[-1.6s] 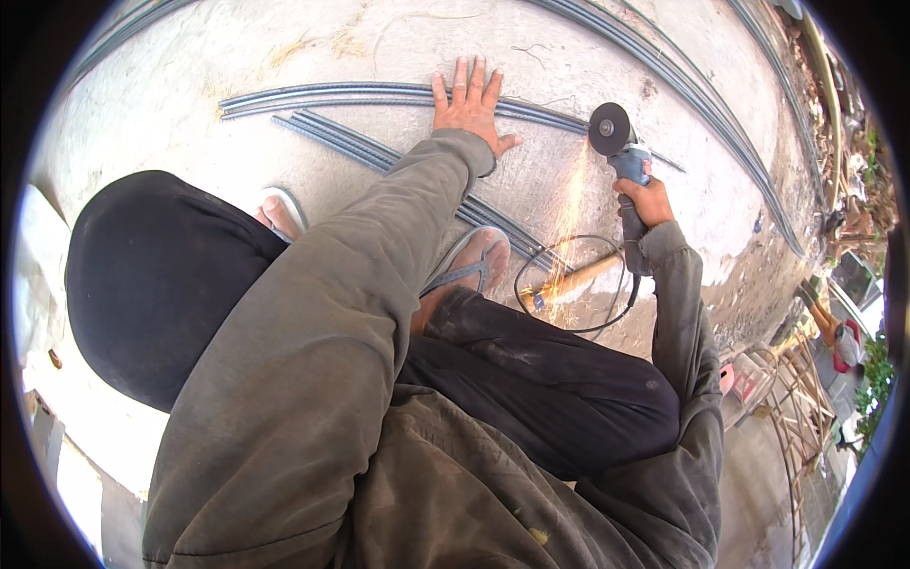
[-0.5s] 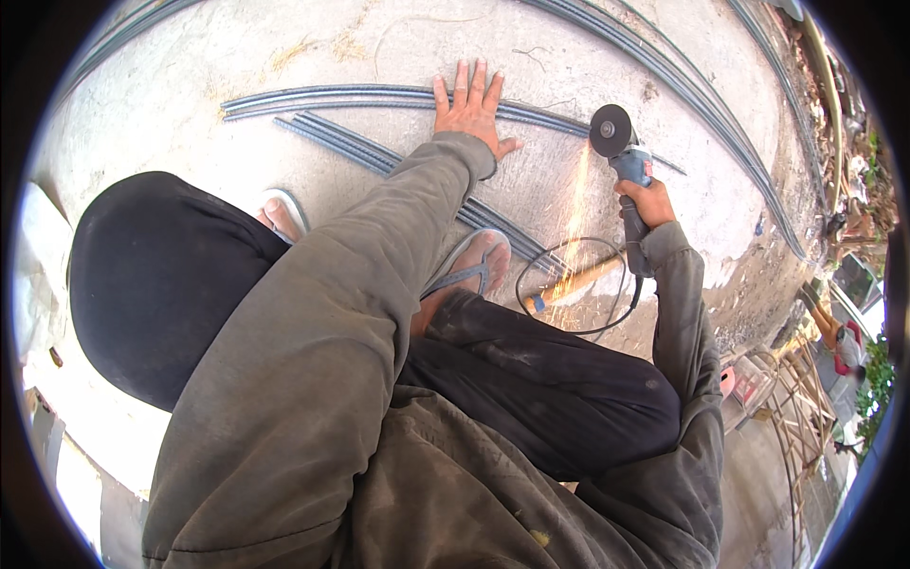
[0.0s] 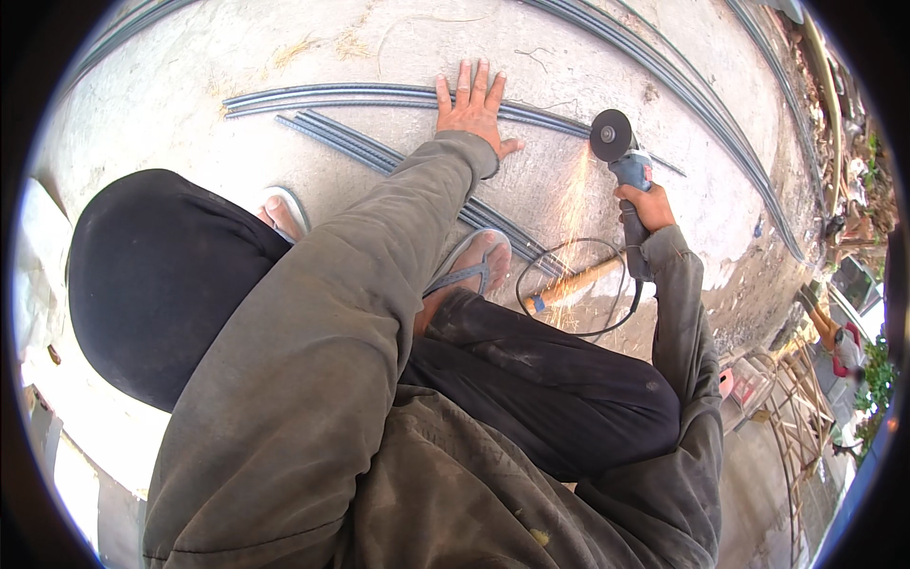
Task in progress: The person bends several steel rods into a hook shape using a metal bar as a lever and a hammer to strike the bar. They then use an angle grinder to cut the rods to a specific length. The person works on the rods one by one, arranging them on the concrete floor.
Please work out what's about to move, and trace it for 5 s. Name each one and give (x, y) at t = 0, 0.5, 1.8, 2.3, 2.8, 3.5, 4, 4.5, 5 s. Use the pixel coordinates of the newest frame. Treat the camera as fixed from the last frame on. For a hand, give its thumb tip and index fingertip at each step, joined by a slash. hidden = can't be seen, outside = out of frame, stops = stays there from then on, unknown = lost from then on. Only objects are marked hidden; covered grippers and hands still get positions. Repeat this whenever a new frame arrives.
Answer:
blue angle grinder: (631, 174) (654, 173) (561, 357) (560, 388) (533, 393) (533, 385) hidden hidden hidden
long steel rod: hidden (420, 92) (492, 87) outside outside outside outside outside outside
right hand: (619, 191)/(623, 194) (655, 170)/(643, 185) (553, 351)/(548, 348) (558, 380)/(546, 383) (526, 382)/(516, 397) (512, 371)/(500, 385) (684, 368)/(709, 381) (768, 294)/(771, 308) (757, 296)/(757, 301)

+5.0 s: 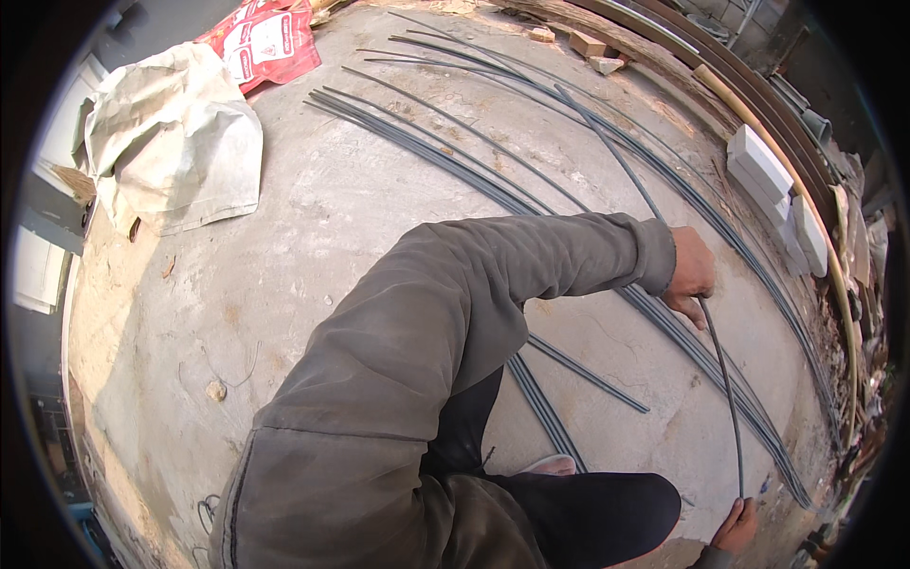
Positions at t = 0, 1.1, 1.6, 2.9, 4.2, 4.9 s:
long steel rod: (690, 270) (737, 308) (619, 335) (621, 402) (675, 439) (675, 439)
short steel rod piece: hidden (779, 363) (621, 492) (590, 535) (780, 491) (647, 390)
left hand: (685, 325)/(672, 291) (726, 298)/(688, 292) (603, 342)/(587, 327) (541, 350)/(551, 347) (550, 245)/(549, 235) (468, 489)/(475, 469)
right hand: (735, 492)/(736, 499) (762, 374)/(741, 391) (610, 501)/(601, 506) outside (780, 489)/(780, 474) (621, 437)/(619, 434)

